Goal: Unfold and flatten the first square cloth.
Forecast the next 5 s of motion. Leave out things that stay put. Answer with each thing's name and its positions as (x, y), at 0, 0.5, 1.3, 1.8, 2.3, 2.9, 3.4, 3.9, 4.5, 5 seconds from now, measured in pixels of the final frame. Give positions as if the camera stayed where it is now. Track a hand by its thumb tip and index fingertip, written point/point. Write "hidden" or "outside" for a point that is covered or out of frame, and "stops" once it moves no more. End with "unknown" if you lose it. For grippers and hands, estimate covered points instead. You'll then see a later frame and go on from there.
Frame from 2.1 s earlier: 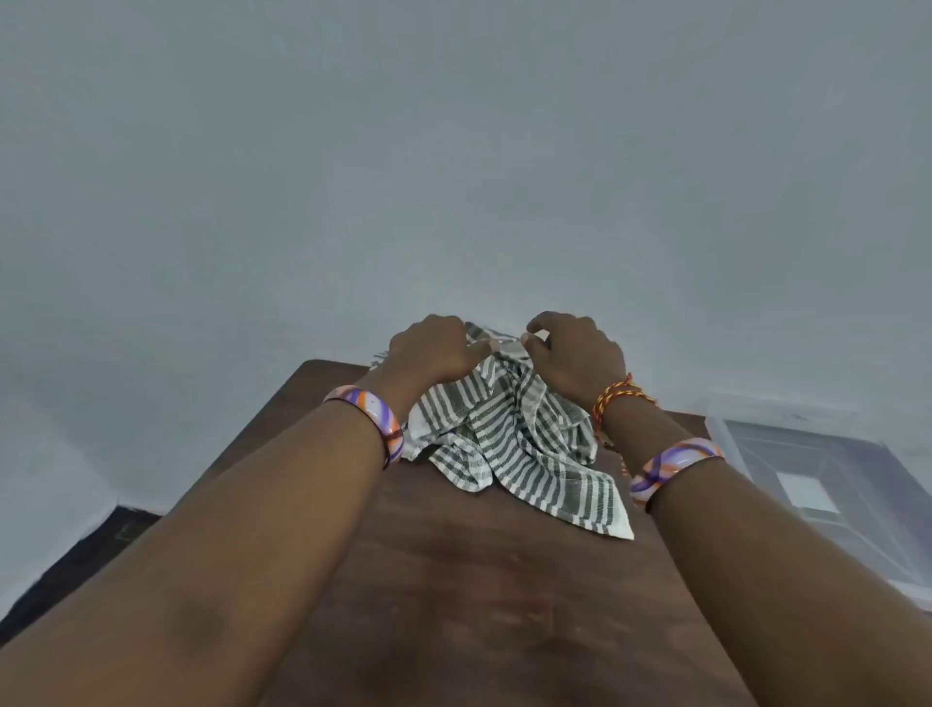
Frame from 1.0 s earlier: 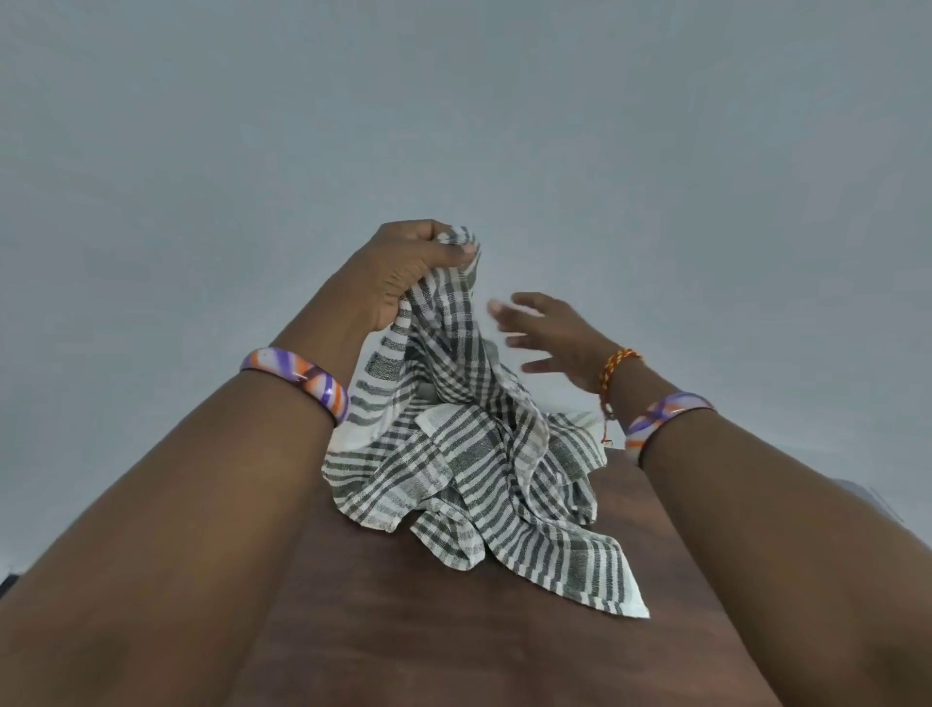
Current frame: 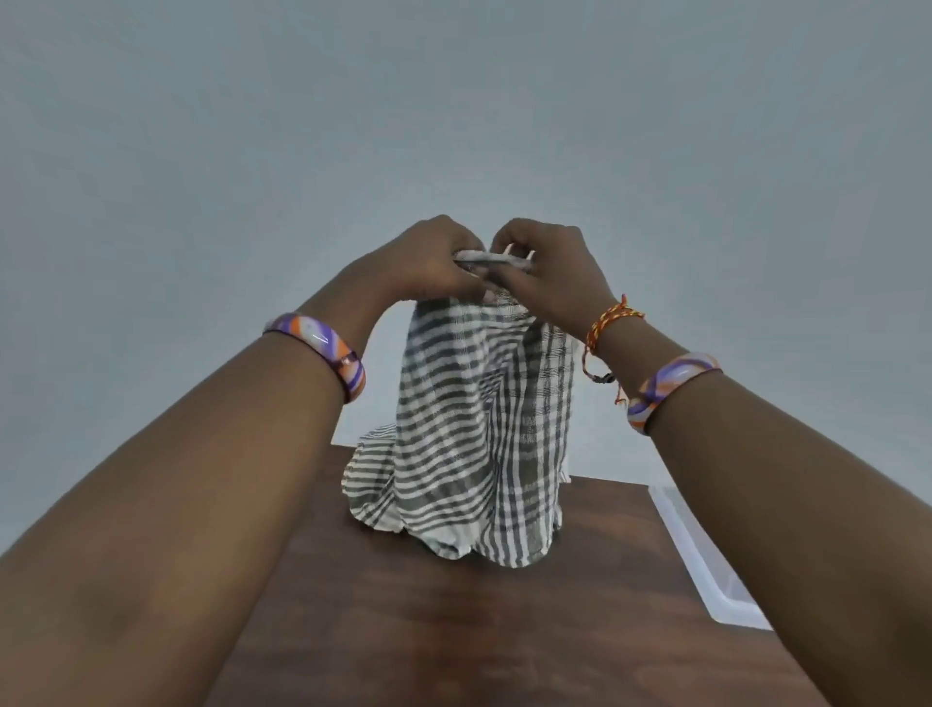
green and white checked cloth: (484, 415) (495, 495) (519, 598) (514, 537) outside outside outside outside outside outside
left hand: (486, 299)/(471, 288) (515, 327)/(525, 319) (346, 423)/(373, 418) (330, 584)/(321, 555) outside outside outside outside (375, 622)/(338, 577) (393, 593)/(382, 556)
right hand: (487, 267)/(496, 267) (692, 425)/(717, 443) (692, 512)/(661, 519) (751, 557)/(740, 548) outside outside outside outside (449, 624)/(484, 586) (457, 602)/(470, 561)

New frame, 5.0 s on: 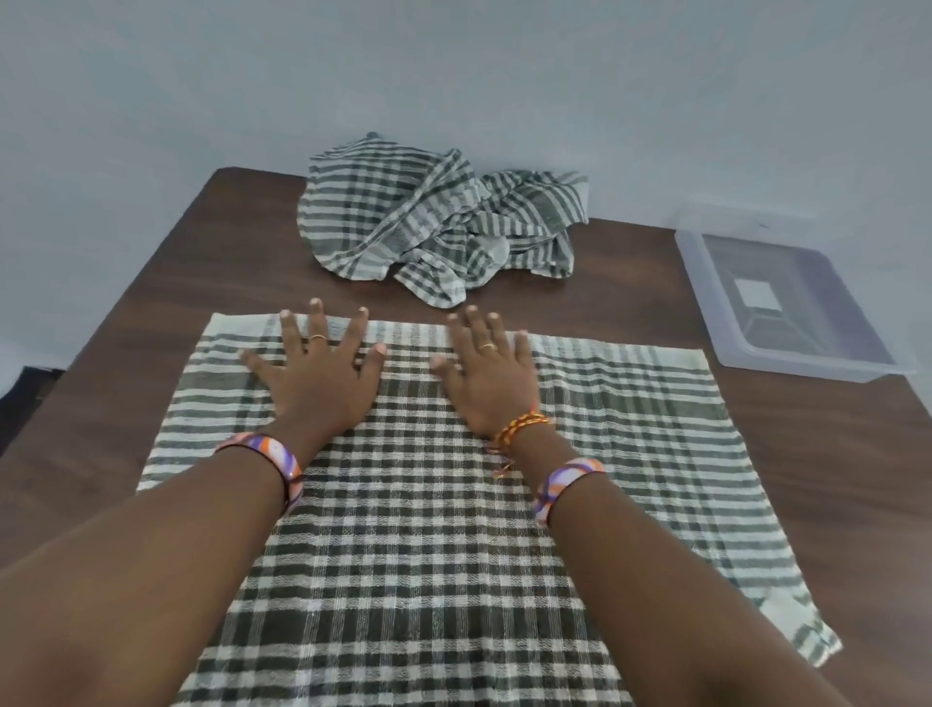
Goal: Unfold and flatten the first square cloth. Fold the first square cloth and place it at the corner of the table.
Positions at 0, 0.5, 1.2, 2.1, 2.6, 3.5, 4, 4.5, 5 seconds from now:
green and white checked cloth: (459, 481) (475, 494) (457, 495) (478, 586) (484, 550) (471, 580) (483, 643) outside outside
left hand: (378, 343)/(361, 306) (377, 342)/(360, 305) (390, 386)/(384, 341) outside (372, 605)/(356, 527) (334, 666)/(282, 577) unknown
right hand: (451, 351)/(466, 310) (643, 352)/(669, 328) (497, 391)/(510, 350) outside (431, 632)/(448, 555) (798, 700)/(851, 656) unknown

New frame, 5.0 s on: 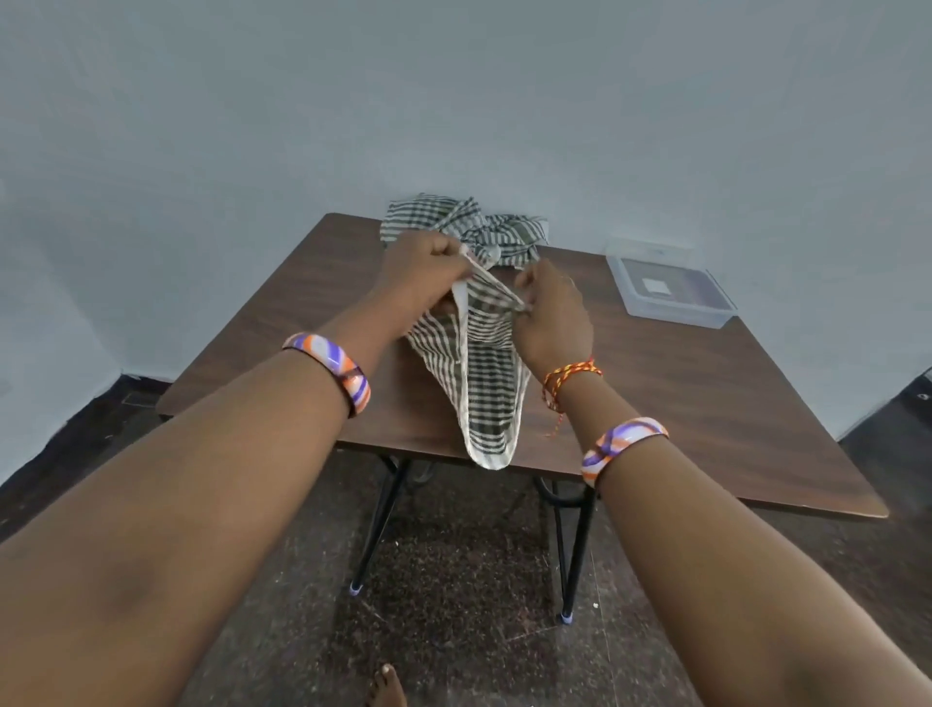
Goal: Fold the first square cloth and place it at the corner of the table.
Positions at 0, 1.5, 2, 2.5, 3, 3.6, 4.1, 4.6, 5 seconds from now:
green and white checked cloth: (478, 357) (561, 301) (567, 274) (466, 266) (480, 269) (500, 255) (503, 142) (492, 370) (496, 351)
left hand: (461, 259)/(465, 263) (498, 133)/(505, 135) (495, 90)/(483, 89) (554, 72)/(554, 68) (418, 99)/(407, 105) (428, 132)/(421, 129) (419, 54)/(424, 53) (398, 410)/(403, 392) (423, 326)/(420, 321)
right hand: (541, 320)/(529, 291) (768, 126)/(787, 120) (754, 51)/(797, 110) (512, 171)/(535, 187) (627, 171)/(654, 198) (626, 167)/(629, 167) (624, 107)/(607, 105) (599, 422)/(609, 418) (573, 339)/(576, 329)

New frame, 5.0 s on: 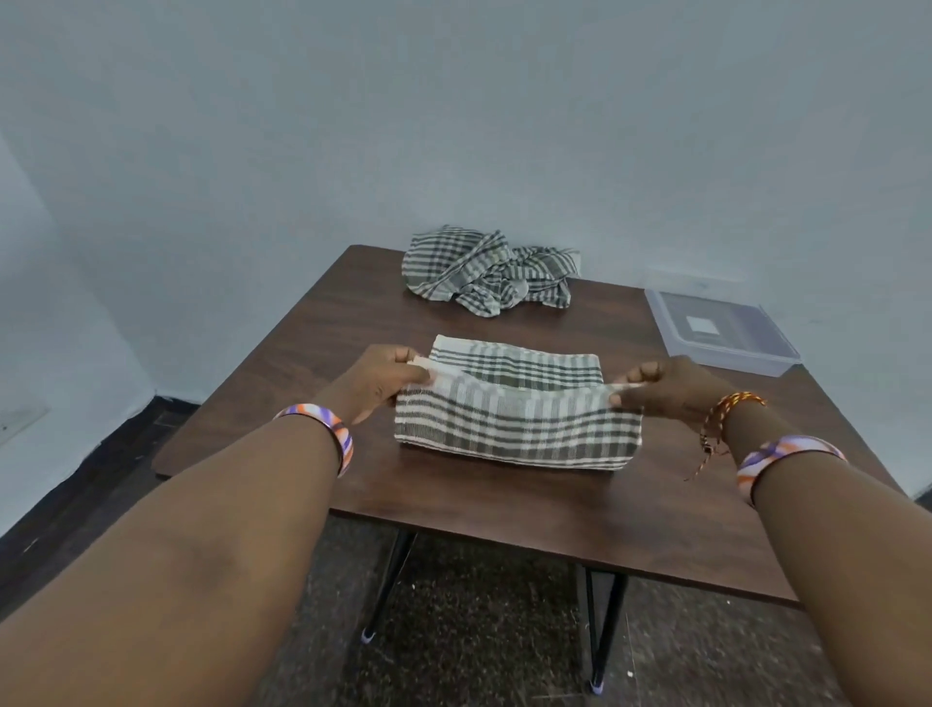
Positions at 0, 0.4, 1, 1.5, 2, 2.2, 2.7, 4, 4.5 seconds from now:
green and white checked cloth: (517, 411) (516, 383) (512, 390) (524, 393) (465, 372) (461, 381) (467, 378) (777, 452) (771, 459)
left hand: (435, 380)/(432, 376) (454, 323)/(435, 326) (490, 368)/(488, 344) (488, 364)/(489, 352) (449, 296)/(456, 332) (454, 329)/(441, 333) (456, 362)/(452, 339) (765, 433)/(737, 400) (679, 387)/(667, 387)
right hand: (607, 399)/(612, 388) (589, 352)/(589, 337) (510, 375)/(518, 353) (596, 396)/(602, 391) (461, 335)/(463, 330) (466, 333)/(465, 330) (466, 363)/(477, 344) (778, 434)/(770, 408) (683, 383)/(678, 393)

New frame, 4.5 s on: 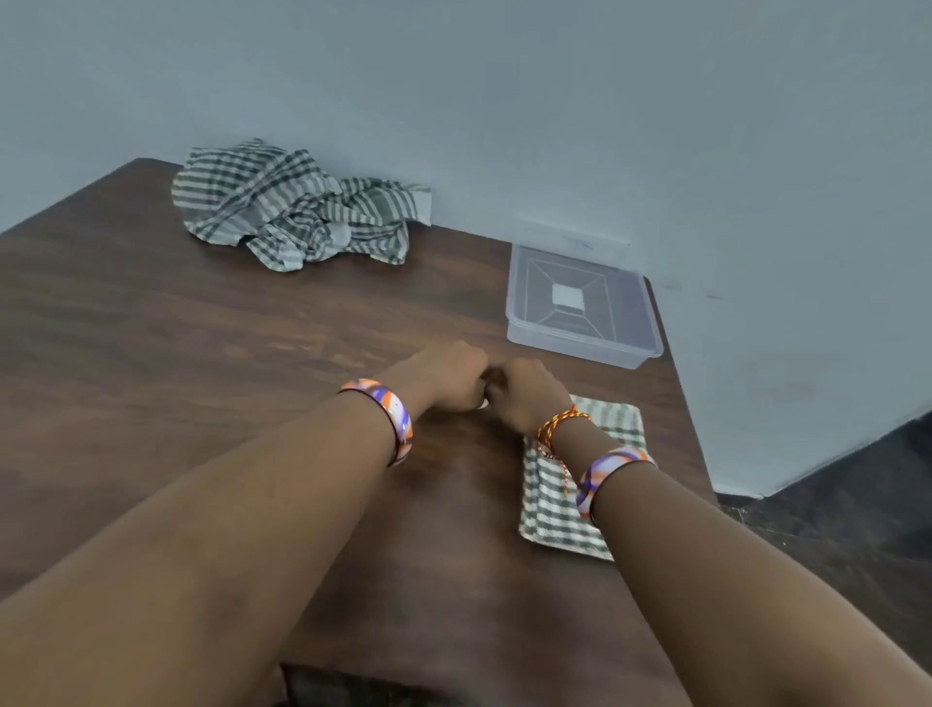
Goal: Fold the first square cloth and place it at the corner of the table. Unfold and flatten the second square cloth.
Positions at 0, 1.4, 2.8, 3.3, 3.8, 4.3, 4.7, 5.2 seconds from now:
green and white checked cloth: (240, 191) (262, 143) (96, 18) (183, 172) (209, 63) (225, 171) (195, 417) (185, 453)
left hand: (479, 391)/(472, 388) (268, 134)/(262, 135) outside outside outside (93, 135)/(98, 133) outside/(3, 481) (21, 394)/(46, 391)
right hand: (490, 383)/(490, 394) (288, 105)/(288, 118) outside (352, 39)/(364, 56) (358, 2)/outside (427, 217)/(435, 223) (423, 486)/(448, 472) (330, 511)/(401, 467)

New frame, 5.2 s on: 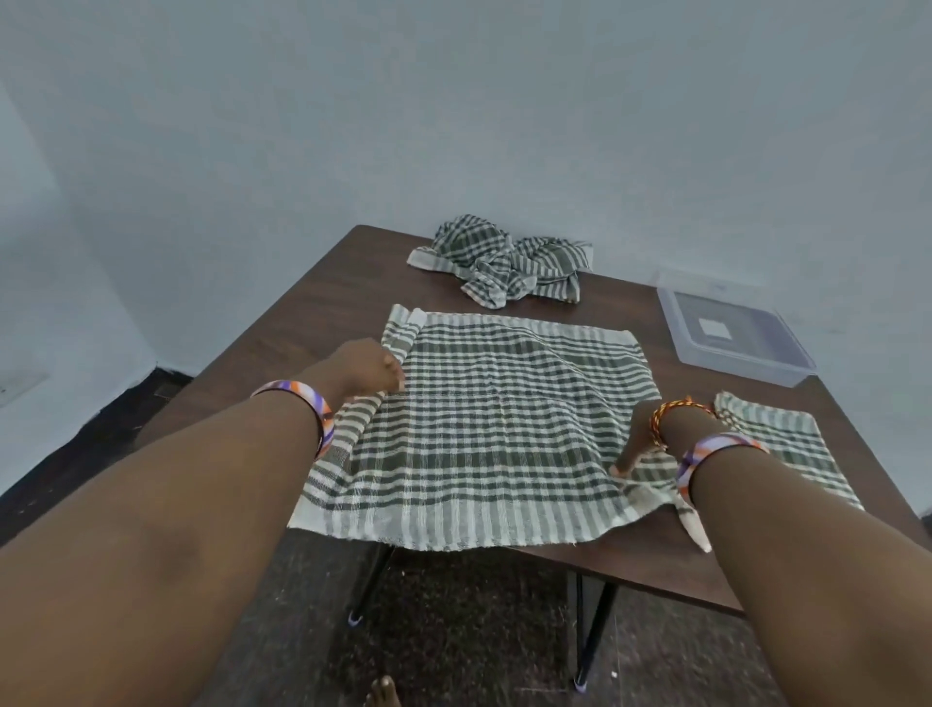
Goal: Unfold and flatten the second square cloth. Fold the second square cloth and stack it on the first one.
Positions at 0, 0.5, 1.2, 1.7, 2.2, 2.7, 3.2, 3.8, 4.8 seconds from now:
green and white checked cloth: (495, 427) (489, 434) (476, 421) (482, 419) (479, 412) (483, 410) (494, 422) (465, 412) (424, 411)
left hand: (400, 380)/(399, 381) (403, 338)/(421, 335) (427, 323)/(420, 303) (430, 320)/(419, 301) (451, 355)/(437, 325) (430, 426)/(407, 393) (323, 462)/(290, 432) (336, 384)/(336, 384) (414, 329)/(427, 329)
right hand: (607, 474)/(640, 448) (524, 339)/(544, 325) (435, 327)/(438, 308) (580, 340)/(601, 331) (506, 370)/(533, 348) (588, 470)/(607, 444) (689, 554)/(703, 552) (643, 442)/(660, 418) (456, 330)/(450, 301)

